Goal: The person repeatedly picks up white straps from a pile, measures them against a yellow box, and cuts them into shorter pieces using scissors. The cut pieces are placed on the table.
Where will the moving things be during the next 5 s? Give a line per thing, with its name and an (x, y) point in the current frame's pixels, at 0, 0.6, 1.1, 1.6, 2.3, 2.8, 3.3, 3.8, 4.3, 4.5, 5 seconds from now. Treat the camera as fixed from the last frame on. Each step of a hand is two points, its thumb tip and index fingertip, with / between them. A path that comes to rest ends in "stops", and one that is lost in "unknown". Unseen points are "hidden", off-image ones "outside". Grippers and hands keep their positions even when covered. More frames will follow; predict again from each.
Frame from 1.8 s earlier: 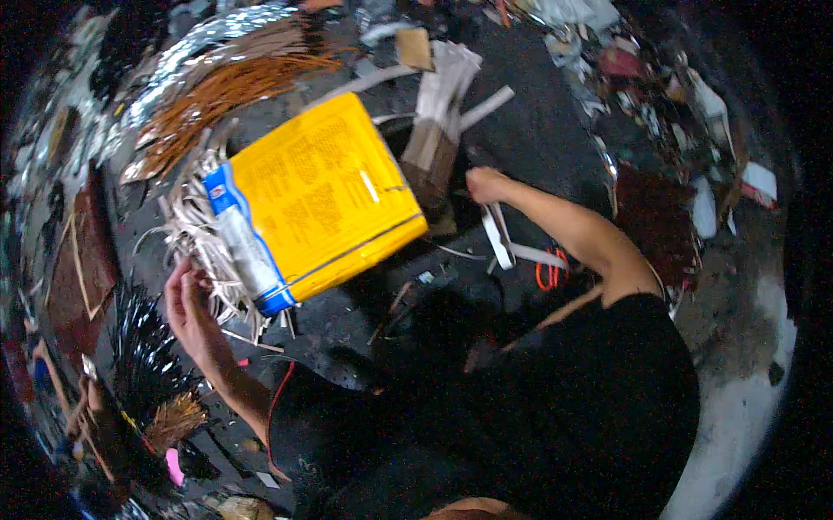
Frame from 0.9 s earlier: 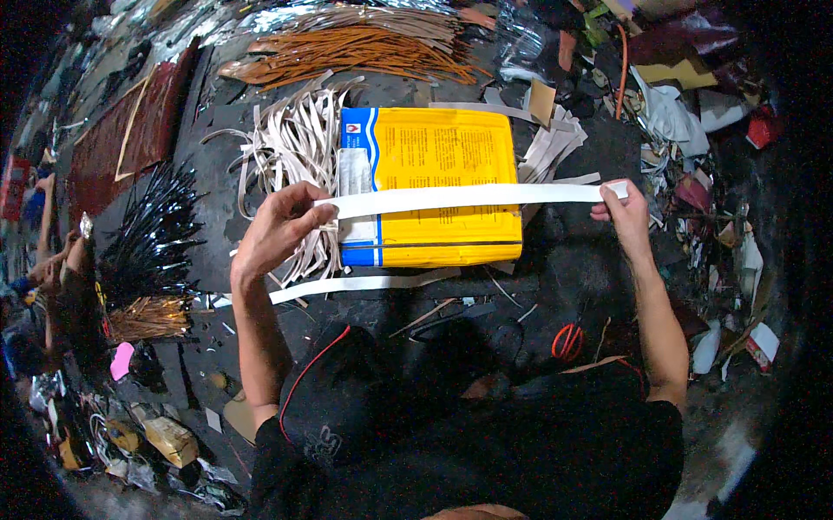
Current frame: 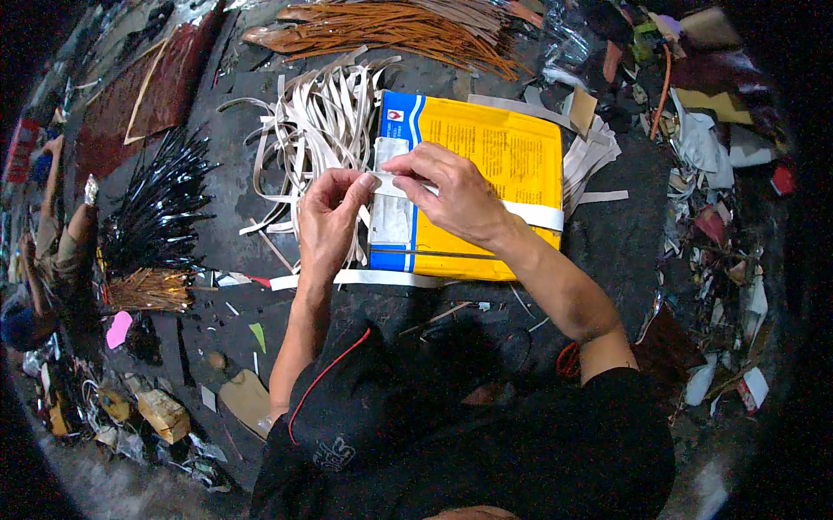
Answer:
white strap: (510, 212) (496, 206) (500, 209) (505, 212) (499, 212) (500, 213) (414, 198) (371, 188) (355, 182) (342, 182) (329, 182)
left hand: (369, 179)/(368, 184) (366, 187)/(370, 186) (360, 180)/(365, 185) (340, 180)/(345, 184) (362, 180)/(365, 191) (338, 182)/(340, 187) (294, 175)/(308, 177) (346, 183)/(348, 193) (317, 173)/(344, 177) (360, 183)/(366, 195) (340, 182)/(346, 190)
right hand: (403, 181)/(394, 168) (394, 194)/(394, 179) (395, 195)/(391, 181) (402, 194)/(398, 181) (391, 195)/(390, 180) (393, 198)/(390, 182) (389, 196)/(389, 183) (390, 198)/(390, 185) (392, 194)/(392, 183) (392, 197)/(390, 185) (399, 198)/(396, 190)

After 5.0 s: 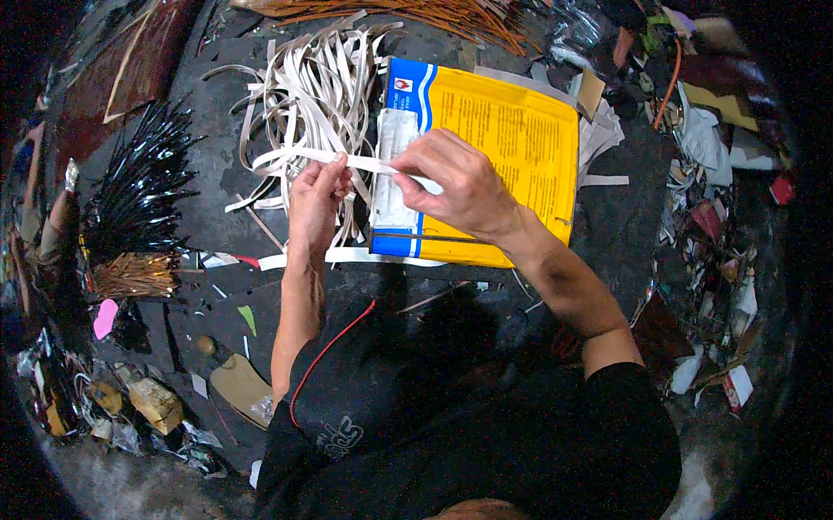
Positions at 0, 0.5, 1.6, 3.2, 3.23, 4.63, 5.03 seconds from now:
white strap: (325, 156) (320, 159) (316, 170) hidden hidden hidden hidden
white strap: hidden hidden hidden hidden hidden (602, 273) (556, 226)
left hand: (337, 156)/(342, 163) (305, 157)/(318, 159) (343, 154)/(357, 162) (421, 172)/(401, 172) (444, 187)/(418, 182) (553, 263)/(593, 230) (458, 201)/(456, 185)
right hand: (406, 176)/(404, 167) (396, 174)/(396, 165) (400, 175)/(397, 167) (553, 207)/(556, 201) (549, 204)/(552, 198) (583, 258)/(583, 230) (574, 249)/(583, 220)

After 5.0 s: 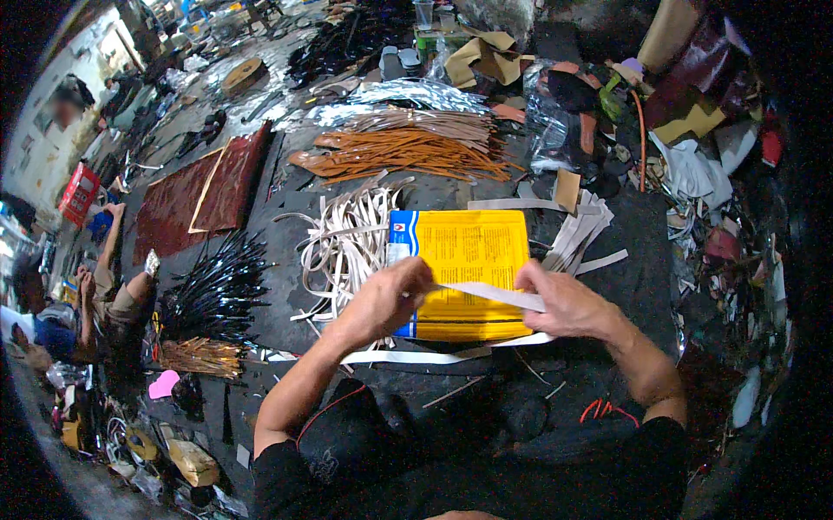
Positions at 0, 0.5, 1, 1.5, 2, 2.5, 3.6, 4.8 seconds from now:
white strap: (501, 295) (478, 281) (483, 278) (480, 278) (475, 280) (479, 281) (475, 281) (393, 278)
left hand: (426, 290)/(425, 281) (390, 276)/(387, 264) (383, 273)/(384, 272) (386, 270)/(389, 276) (385, 277)/(388, 281) (381, 275)/(384, 279) (379, 279)/(382, 285) (379, 275)/(384, 278)
right hand: (526, 311)/(528, 288) (560, 262)/(561, 252) (402, 271)/(399, 264) (410, 280)/(401, 272) (398, 282)/(401, 273) (402, 281)/(398, 271) stops

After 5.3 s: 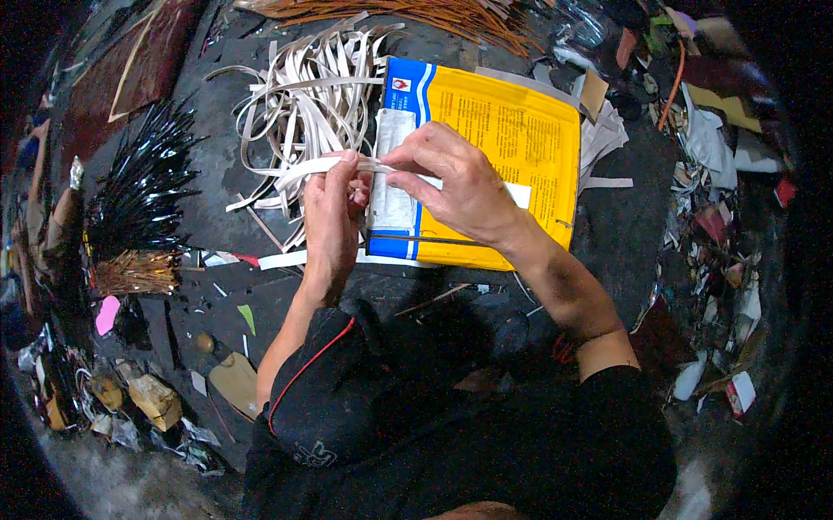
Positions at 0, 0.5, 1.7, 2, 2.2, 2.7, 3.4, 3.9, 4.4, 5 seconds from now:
white strap: (370, 165) (358, 164) (320, 169) (318, 167) (306, 163) (213, 133) hidden hidden hidden hidden
white strap: hidden hidden hidden hidden hidden hidden hidden hidden (585, 184) (641, 238)
left hand: (353, 155)/(364, 164) (331, 153)/(349, 165) (301, 165)/(306, 175) (289, 166)/(296, 174) (265, 163)/(285, 167) (225, 83)/(238, 62) (518, 260)/(514, 215) (544, 269)/(538, 258) (555, 200)/(551, 187) (619, 247)/(614, 243)
right hand: (398, 179)/(397, 162) (395, 180)/(392, 163) (390, 173)/(397, 163) (392, 175)/(397, 165) (390, 182)/(387, 169) (568, 94)/(563, 70) (530, 152)/(535, 146) (581, 179)/(581, 178) (584, 197)/(575, 195) (667, 229)/(653, 211)

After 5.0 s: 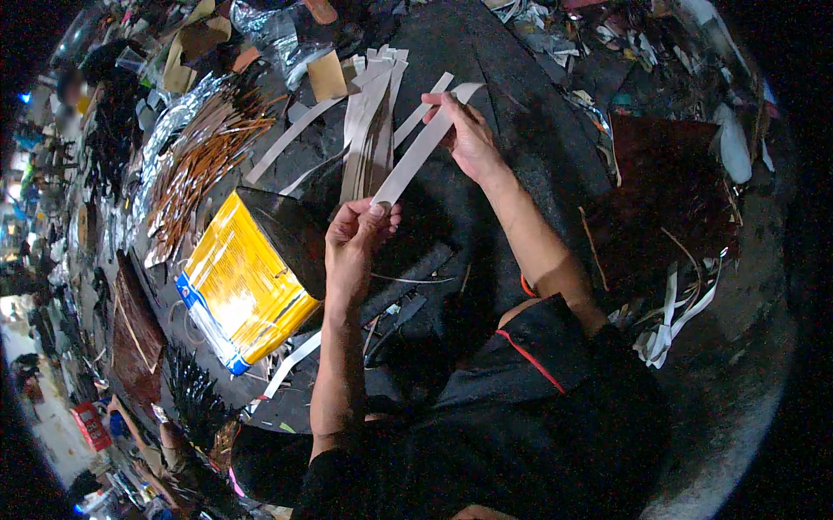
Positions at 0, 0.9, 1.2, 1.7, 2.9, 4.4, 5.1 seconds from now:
white strap: (419, 149) (382, 180) (386, 188) (463, 184) (389, 192) (532, 127) (511, 142)
white strap: hidden hidden hidden hidden hidden (366, 122) (398, 144)
left hand: (377, 206)/(385, 199) (358, 204)/(367, 186) (304, 201)/(317, 203) (371, 213)/(382, 207) (332, 210)/(320, 200) (357, 139)/(352, 133) (371, 192)/(369, 185)
right hand: (447, 94)/(421, 103) (418, 173)/(411, 187) (434, 182)/(438, 185) (383, 222)/(400, 208) (404, 172)/(400, 169) (580, 81)/(603, 72) (392, 173)/(386, 184)

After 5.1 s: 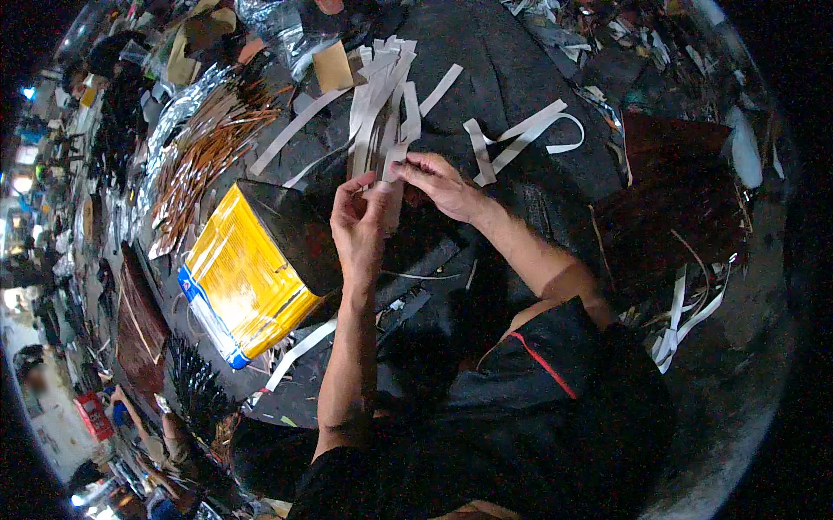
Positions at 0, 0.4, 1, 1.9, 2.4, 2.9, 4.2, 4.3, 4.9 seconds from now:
white strap: (405, 136) (402, 153) (411, 159) (444, 162) (438, 160) (440, 155) (525, 84) (520, 77) (492, 97)
translucent backing strip: hidden hidden hidden hidden hidden hidden (360, 140) (410, 146) (512, 239)
left hand: (375, 186)/(374, 179) (381, 209)/(386, 211) (409, 220)/(408, 198) (391, 220)/(381, 188) (387, 213)/(384, 203) (379, 215)/(380, 214) (258, 96)/(264, 87) (278, 88)/(283, 82) (356, 181)/(344, 184)
right hand: (398, 167)/(392, 177) (403, 153)/(400, 164) (438, 156)/(432, 172) (390, 203)/(393, 200) (398, 210)/(398, 205) (401, 225)/(396, 217) (555, 89)/(558, 85) (549, 77)/(553, 73) (509, 112)/(515, 96)

